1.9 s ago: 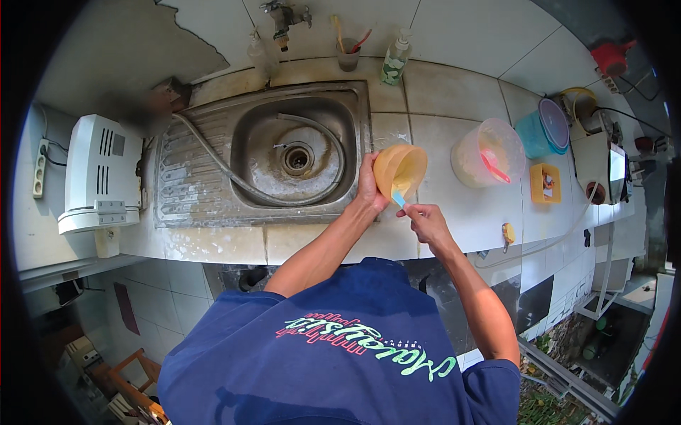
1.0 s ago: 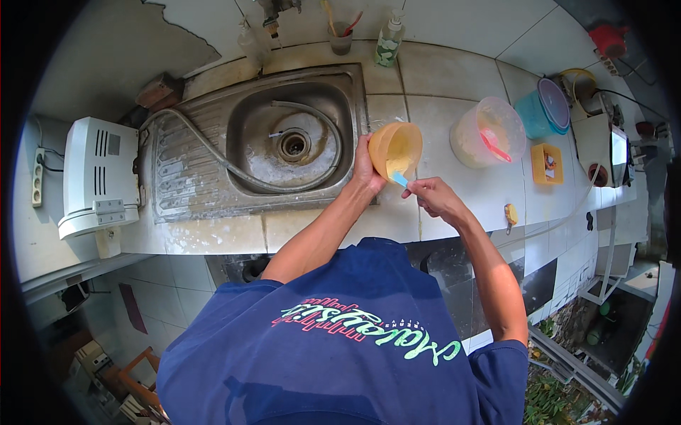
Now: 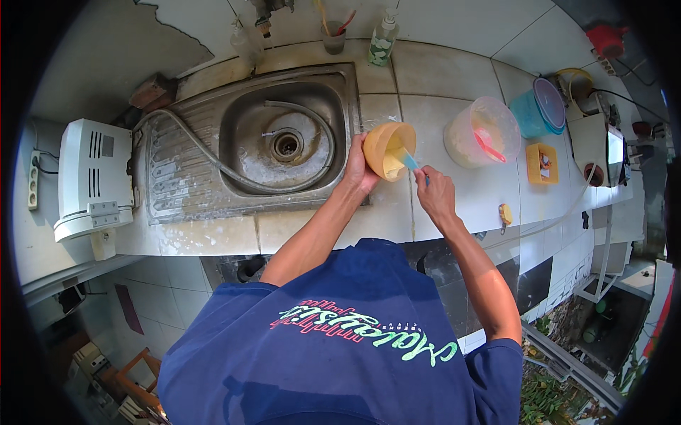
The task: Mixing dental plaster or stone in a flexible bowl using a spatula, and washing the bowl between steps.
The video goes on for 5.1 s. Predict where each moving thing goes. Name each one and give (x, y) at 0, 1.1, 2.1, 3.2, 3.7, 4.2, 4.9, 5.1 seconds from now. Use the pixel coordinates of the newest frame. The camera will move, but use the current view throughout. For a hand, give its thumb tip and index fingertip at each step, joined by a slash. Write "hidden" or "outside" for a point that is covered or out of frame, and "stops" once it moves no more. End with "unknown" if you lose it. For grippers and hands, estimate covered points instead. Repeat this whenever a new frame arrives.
orange flexible mixing bowl: (389, 150) (398, 153) (409, 152) (396, 176) (398, 180) (361, 191) (419, 205) (448, 205)
light blue spatula: (411, 163) (405, 167) (423, 154) (418, 193) (407, 202) (389, 220) (441, 232) (466, 232)
left hand: (364, 134)/(381, 132) (374, 137)/(395, 135) (369, 126)/(407, 130) (377, 150)/(399, 153) (380, 156)/(403, 157) (340, 173)/(363, 164) (404, 183)/(426, 179) (433, 176)/(457, 178)
right hand: (418, 172)/(421, 180) (429, 180)/(423, 166) (456, 183)/(444, 163) (423, 203)/(424, 210) (416, 207)/(413, 213) (471, 304)/(455, 305) (527, 244)/(526, 240) (516, 159)/(518, 152)

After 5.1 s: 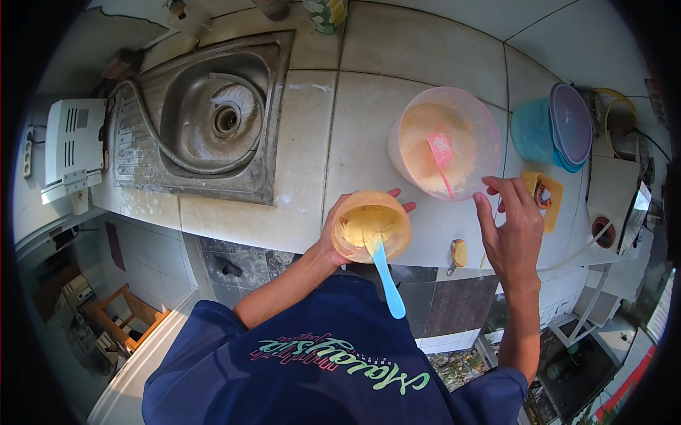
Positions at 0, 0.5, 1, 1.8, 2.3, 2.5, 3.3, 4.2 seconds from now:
orange flexible mixing bowl: (370, 226) (365, 231) (341, 225) (341, 231) (340, 232) (338, 232) (335, 229) (350, 174)
light blue spatula: (383, 268) (382, 271) (365, 263) (364, 266) (363, 267) (360, 266) (358, 265) (382, 217)
pink measuring scoop: (442, 154) (447, 147) (460, 135) (456, 122) (464, 144) (467, 148) (441, 152) (474, 151)
left hand: (355, 185)/(400, 192) (357, 194)/(391, 190) (328, 193)/(364, 186) (326, 202)/(359, 193) (323, 202)/(356, 194) (321, 202)/(353, 194) (320, 200)/(352, 193) (318, 161)/(349, 148)
right hand: (482, 196)/(491, 185) (471, 156)/(477, 155) (492, 162)/(484, 145) (489, 145)/(484, 134) (501, 152)/(496, 148) (496, 151)/(499, 147) (459, 161)/(458, 159) (510, 174)/(507, 166)

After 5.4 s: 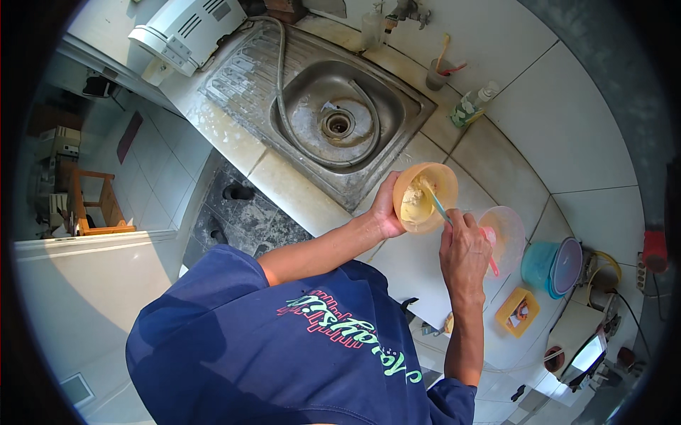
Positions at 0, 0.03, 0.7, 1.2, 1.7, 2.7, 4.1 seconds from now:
orange flexible mixing bowl: (425, 197) (423, 193) (371, 102) (384, 82) (360, 102) (373, 130) (416, 317)
light blue spatula: (438, 205) (434, 199) (369, 110) (380, 74) (364, 121) (358, 124) (396, 344)
left hand: (405, 173)/(429, 175) (402, 169)/(426, 171) (349, 88)/(372, 88) (368, 69)/(389, 68) (341, 84)/(362, 84) (366, 108)/(384, 126) (425, 296)/(441, 311)
right hand: (450, 226)/(453, 218) (443, 223)/(447, 215) (379, 119)/(381, 116) (398, 80)/(395, 74) (371, 126)/(370, 124) (371, 131)/(377, 128) (393, 354)/(392, 354)

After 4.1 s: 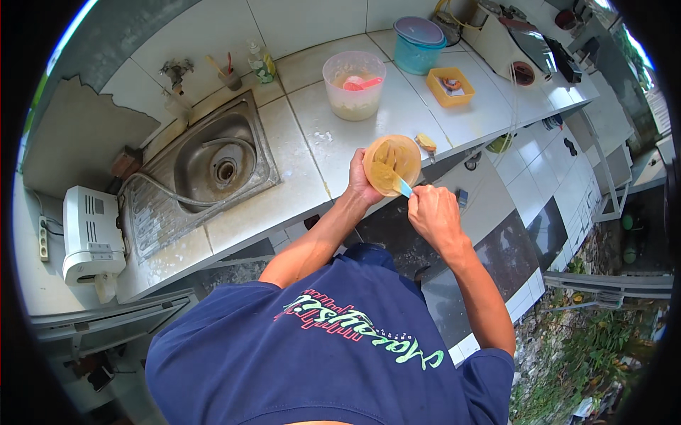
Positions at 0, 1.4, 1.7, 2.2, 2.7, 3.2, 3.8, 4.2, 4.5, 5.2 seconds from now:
orange flexible mixing bowl: (392, 165) (515, 176) (512, 162) (514, 150) (511, 154) (516, 158) (505, 143) (505, 152) (503, 151) (507, 155)
light blue spatula: (405, 188) (533, 178) (530, 160) (527, 162) (526, 170) (532, 137) (524, 144) (527, 141) (506, 177) (527, 155)
left hand: (372, 147)/(394, 140) (508, 158)/(519, 163) (499, 142)/(514, 148) (503, 129)/(512, 131) (496, 136)/(510, 137) (507, 134)/(516, 139) (487, 131)/(500, 129) (493, 136)/(503, 135) (484, 134)/(495, 132) (496, 134)/(506, 143)
right hand: (415, 193)/(418, 198) (541, 191)/(538, 186) (541, 173)/(538, 172) (533, 172)/(532, 170) (539, 181)/(535, 176) (542, 140)/(537, 136) (539, 156)/(533, 152) (540, 152)/(535, 146) (515, 180)/(509, 180) (536, 155)/(537, 154)

